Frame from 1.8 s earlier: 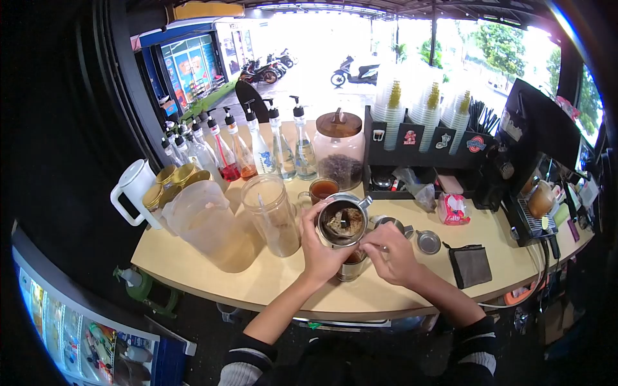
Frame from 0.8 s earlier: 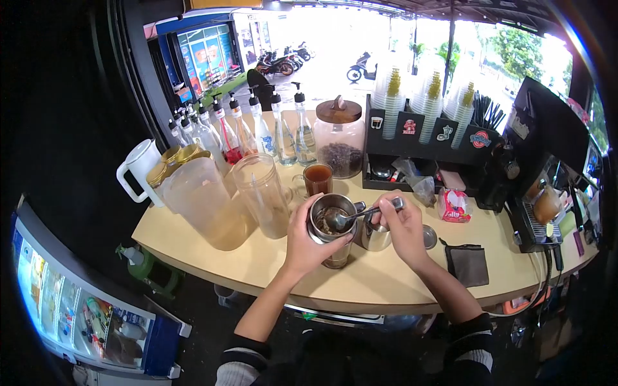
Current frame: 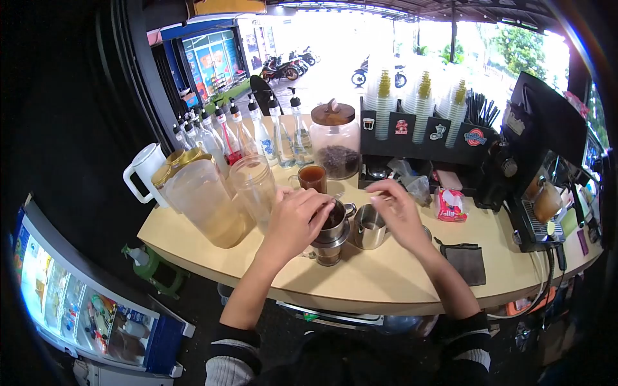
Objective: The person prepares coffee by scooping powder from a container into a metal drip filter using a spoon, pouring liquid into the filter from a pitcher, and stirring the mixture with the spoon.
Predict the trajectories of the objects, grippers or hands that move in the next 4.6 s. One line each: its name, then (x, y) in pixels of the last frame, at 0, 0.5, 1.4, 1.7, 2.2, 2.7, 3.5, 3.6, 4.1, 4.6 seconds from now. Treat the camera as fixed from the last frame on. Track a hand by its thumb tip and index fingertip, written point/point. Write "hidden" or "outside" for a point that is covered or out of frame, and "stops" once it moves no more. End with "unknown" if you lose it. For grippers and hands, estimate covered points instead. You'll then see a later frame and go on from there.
metal spoon: (320, 208) (302, 207) (296, 205) (295, 205) (293, 203) (292, 202) (264, 195) (263, 197) (261, 200) (266, 198)
small steel pitcher: (370, 227) (372, 229) (356, 175) (346, 175) (346, 177) (348, 180) (334, 170) (332, 170) (340, 168) (357, 169)
left hand: (330, 210)/(329, 203) (294, 206)/(295, 204) (285, 203)/(286, 200) (281, 202)/(284, 201) (282, 203)/(283, 200) (280, 200)/(283, 198) (252, 193)/(254, 192) (250, 195)/(252, 194) (247, 198)/(250, 197) (255, 196)/(257, 194)
right hand: (370, 204)/(367, 195) (390, 225)/(391, 232) (373, 156)/(390, 159) (358, 158)/(377, 159) (357, 162)/(376, 162) (359, 168)/(376, 165) (346, 156)/(365, 154) (343, 157)/(362, 154) (351, 157)/(370, 153) (370, 157)/(390, 155)

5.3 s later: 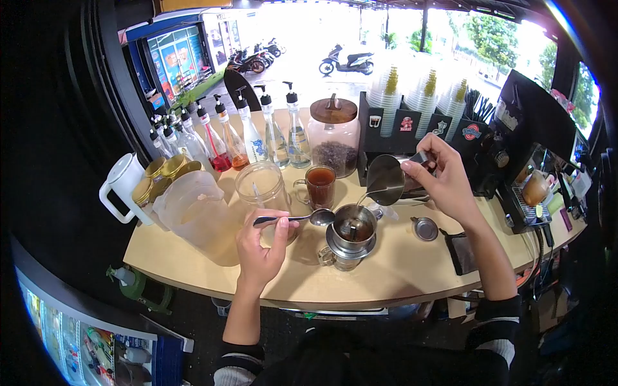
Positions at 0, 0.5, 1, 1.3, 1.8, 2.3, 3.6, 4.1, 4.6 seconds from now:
metal drip coffee filter: (352, 231) (352, 231) (352, 231) (352, 231) (352, 231) (352, 231) (353, 229) (348, 217) (348, 211)
metal spoon: (296, 218) (299, 218) (303, 218) (309, 221) (331, 219) (371, 230) (370, 223) (375, 215) (366, 207)
small steel pitcher: (395, 180) (398, 185) (409, 183) (413, 207) (392, 231) stops
left hand: (284, 217)/(285, 215) (287, 218)/(287, 215) (289, 219)/(289, 215) (296, 223)/(296, 218) (325, 223)/(325, 216) (369, 244)/(360, 226) (367, 250)/(341, 206) (365, 238)/(340, 194) (363, 231)/(338, 189)
right hand: (403, 166)/(423, 162) (408, 171)/(430, 165) (421, 169)/(438, 168) (430, 191)/(435, 195) (411, 221)/(414, 224) (373, 239)/(368, 220) (372, 231)/(368, 224) (376, 223)/(373, 216) (371, 224)/(369, 215)

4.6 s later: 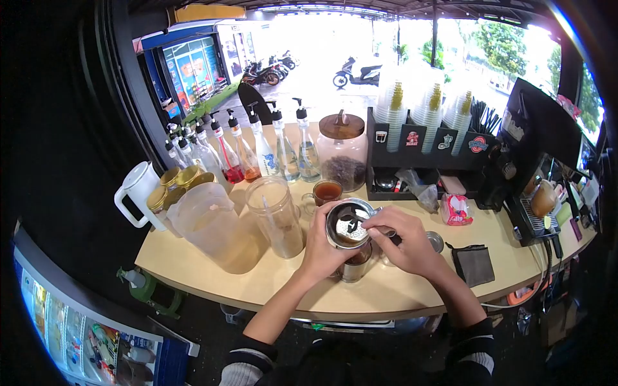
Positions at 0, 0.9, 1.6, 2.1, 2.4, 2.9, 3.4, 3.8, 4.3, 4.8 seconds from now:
metal drip coffee filter: (351, 224) (352, 223) (355, 226) (354, 222) (350, 224) (347, 221) (353, 234) (358, 237) (352, 238) (351, 236)
metal spoon: (365, 221) (371, 233) (362, 221) (425, 213) (417, 247) (384, 265) (382, 264) (382, 264) (384, 267) (382, 270)
left hand: (364, 243)/(341, 203) (360, 246)/(349, 199) (354, 251)/(357, 202) (363, 244)/(346, 197) (363, 243)/(339, 201) (360, 240)/(336, 200) (363, 254)/(340, 210) (367, 254)/(350, 212) (362, 256)/(339, 215) (309, 246)/(268, 225)
right hand: (370, 237)/(368, 228) (378, 235)/(371, 233) (362, 223)/(364, 228) (443, 219)/(436, 219) (432, 251)/(427, 250) (397, 280)/(386, 274) (396, 277)/(387, 274) (393, 278)/(387, 273) (390, 282)/(386, 271) (391, 282)/(391, 276)

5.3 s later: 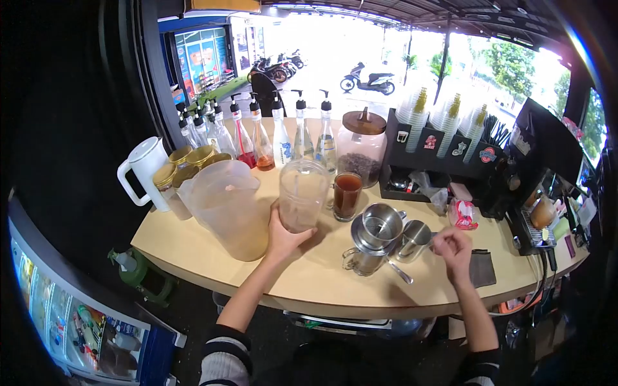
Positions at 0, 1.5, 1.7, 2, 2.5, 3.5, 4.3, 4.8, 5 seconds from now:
tall clear powder container: (302, 197) hidden (319, 223) (320, 224) (319, 225) (318, 224) (299, 208) (292, 210) (291, 210)
white plastic spoon: hidden hidden hidden hidden hidden (308, 223) (369, 196) (415, 214) (416, 211)
right hand: (434, 241)/(434, 241) (309, 237)/(298, 232) (314, 239)/(305, 233) (310, 237)/(298, 233) (318, 238)/(305, 234) (319, 228)/(316, 224) (393, 204)/(387, 193) (437, 221)/(433, 212) (438, 222)/(435, 212)

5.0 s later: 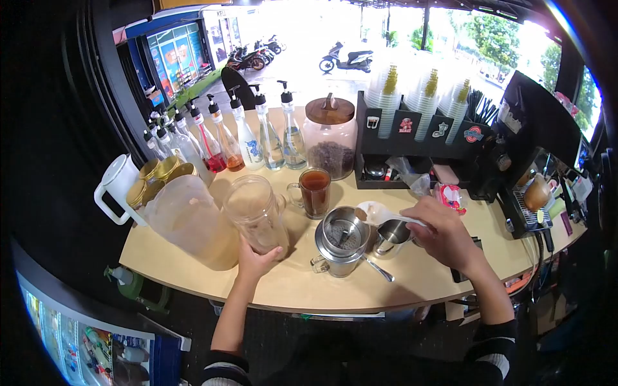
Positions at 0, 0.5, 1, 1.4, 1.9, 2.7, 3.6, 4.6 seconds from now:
white plastic spoon: (384, 215) (377, 209) (364, 211) (365, 210) (380, 215) (374, 215) (368, 210) (271, 234)
right hand: (411, 226)/(406, 215) (406, 220)/(397, 207) (392, 223)/(385, 210) (390, 225)/(384, 211) (402, 230)/(399, 217) (401, 232)/(396, 220) (397, 232)/(385, 220) (298, 195)/(287, 187)

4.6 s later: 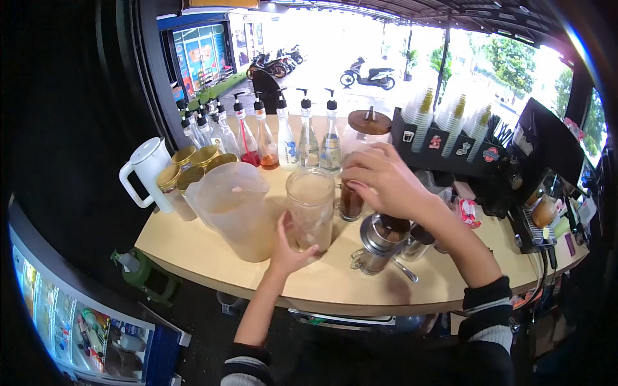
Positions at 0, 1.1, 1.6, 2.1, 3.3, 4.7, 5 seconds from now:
small steel pitcher: (416, 242) (423, 243) (429, 244) (452, 215) (434, 201) (427, 204) (427, 204)
left hand: (316, 246)/(284, 212) (396, 251)/(376, 214) (400, 254)/(380, 216) stops
right hand: (359, 188)/(351, 180) (436, 243)/(437, 246) (440, 237)/(441, 240) (468, 205)/(473, 207) (442, 187)/(454, 180) (431, 192)/(445, 183) (431, 191)/(444, 183)

